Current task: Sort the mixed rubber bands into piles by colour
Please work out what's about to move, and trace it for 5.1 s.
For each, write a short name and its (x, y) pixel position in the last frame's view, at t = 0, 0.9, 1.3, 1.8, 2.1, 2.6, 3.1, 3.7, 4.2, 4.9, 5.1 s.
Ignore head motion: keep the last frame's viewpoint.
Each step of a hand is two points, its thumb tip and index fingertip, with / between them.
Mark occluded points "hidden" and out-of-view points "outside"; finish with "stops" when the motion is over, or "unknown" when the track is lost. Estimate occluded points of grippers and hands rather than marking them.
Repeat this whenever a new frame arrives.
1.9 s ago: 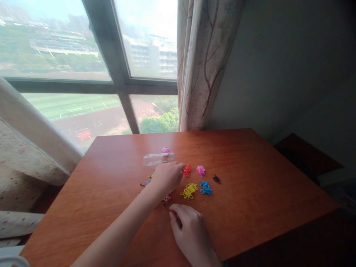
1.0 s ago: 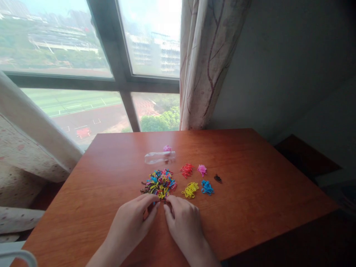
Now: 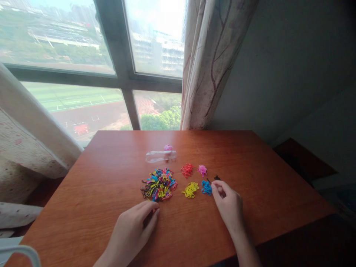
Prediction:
red rubber band: (160, 203) (160, 203) (159, 203) (162, 201) (162, 200) (163, 197) (186, 167) hidden hidden hidden hidden
left hand: (156, 211)/(158, 213) (156, 211)/(159, 214) (156, 208)/(161, 207) (158, 201)/(161, 201) (159, 201)/(161, 203) (161, 197)/(163, 199) (181, 168)/(181, 171) (164, 183)/(166, 184) (155, 208)/(160, 208) stops
right hand: (214, 185)/(212, 186) (209, 186)/(207, 187) (181, 205)/(176, 207) (180, 208)/(174, 210) (181, 208)/(174, 209) (180, 209)/(174, 211) (181, 210)/(173, 211) (180, 209)/(173, 209) (172, 202)/(169, 197) (167, 199)/(165, 193) (171, 198)/(165, 201)

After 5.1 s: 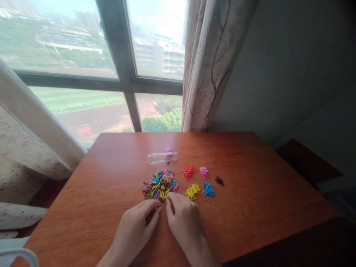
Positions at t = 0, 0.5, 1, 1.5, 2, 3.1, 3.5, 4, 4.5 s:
yellow rubber band: (166, 198) (165, 200) (167, 206) (181, 199) (192, 191) hidden hidden hidden hidden
yellow rubber band: hidden (164, 200) (165, 208) (165, 207) (165, 207) (190, 190) hidden hidden hidden
left hand: (157, 209)/(161, 209) (158, 210)/(163, 209) (158, 211)/(163, 203) (158, 211)/(163, 211) (158, 211)/(163, 211) (183, 193)/(185, 196) (172, 192)/(174, 195) (155, 209)/(159, 208) (155, 209)/(160, 207)
right hand: (172, 200)/(167, 202) (170, 199)/(166, 201) (172, 204)/(167, 205) (187, 197)/(183, 199) (197, 190)/(191, 188) (182, 214)/(178, 220) (181, 212)/(175, 212) (172, 208)/(169, 206) (176, 206)/(171, 208)

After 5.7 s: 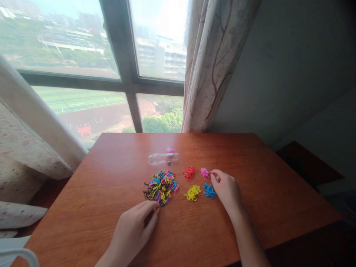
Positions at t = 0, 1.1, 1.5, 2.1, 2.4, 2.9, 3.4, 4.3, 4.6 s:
red rubber band: hidden (171, 200) (172, 201) (172, 204) (170, 202) (189, 173) hidden hidden hidden
left hand: (155, 211)/(160, 211) (156, 210)/(161, 208) (156, 209)/(160, 209) (162, 211)/(168, 210) (165, 207)/(168, 212) (186, 174)/(186, 176) (177, 175)/(177, 178) (156, 210)/(159, 210) (157, 210)/(160, 210)
right hand: (213, 175)/(211, 175) (174, 203)/(171, 202) (176, 202)/(173, 206) (182, 208)/(178, 212) (182, 209)/(177, 214) (183, 211)/(177, 214) (181, 211)/(177, 216) (177, 208)/(171, 210) (180, 210)/(174, 212)

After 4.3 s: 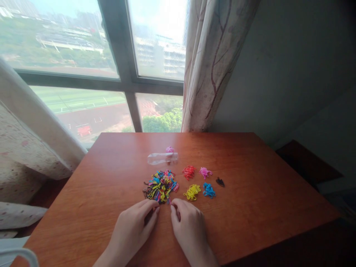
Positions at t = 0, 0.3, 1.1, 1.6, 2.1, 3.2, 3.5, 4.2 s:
pink rubber band: (170, 202) (172, 205) (206, 172) hidden hidden hidden hidden hidden
left hand: (156, 209)/(159, 209) (156, 209)/(160, 209) (155, 210)/(159, 210) (156, 209)/(159, 210) (154, 207)/(157, 205) (150, 205)/(153, 201) (154, 207)/(155, 205) (154, 207)/(157, 206)
right hand: (176, 207)/(171, 209) (179, 209)/(174, 211) (210, 173)/(207, 173) (194, 191)/(189, 191) (179, 207)/(173, 210) stops

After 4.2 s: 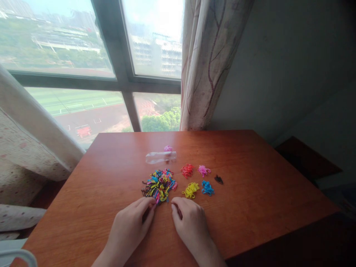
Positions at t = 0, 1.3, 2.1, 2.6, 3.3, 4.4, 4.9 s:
yellow rubber band: hidden (155, 200) (181, 194) (185, 192) hidden hidden hidden
left hand: (152, 206)/(155, 205) (150, 203)/(152, 202) (173, 191)/(177, 194) (173, 186)/(176, 190) (155, 208)/(156, 206) (152, 205)/(153, 205) (152, 205)/(152, 203)
right hand: (177, 206)/(171, 208) (177, 207)/(171, 208) (177, 212)/(173, 217) (177, 213)/(171, 214) (166, 209)/(165, 203) (163, 209)/(158, 204) (164, 209)/(161, 213)

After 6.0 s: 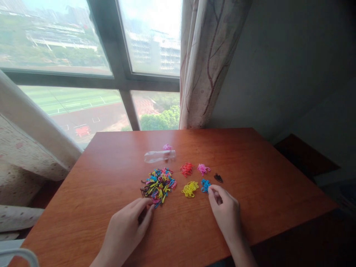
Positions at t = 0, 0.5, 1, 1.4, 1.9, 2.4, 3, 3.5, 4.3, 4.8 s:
yellow rubber band: (164, 198) (164, 198) (164, 198) (164, 198) (165, 197) (167, 200) (167, 199) (183, 190) hidden hidden
left hand: (152, 209)/(153, 206) (153, 209)/(155, 208) (153, 209)/(156, 207) (151, 208)/(155, 206) (159, 204)/(161, 208) (159, 204)/(163, 203) (158, 204)/(162, 205) (176, 189)/(179, 192) (167, 190)/(170, 193) (148, 209)/(153, 205)
right hand: (211, 190)/(208, 191) (179, 207)/(174, 211) (176, 211)/(172, 216) (176, 212)/(172, 216) (176, 211)/(173, 217) (176, 211)/(173, 217) (176, 212)/(173, 217) (177, 212)/(174, 217) (176, 211)/(172, 216) (173, 208)/(170, 211)

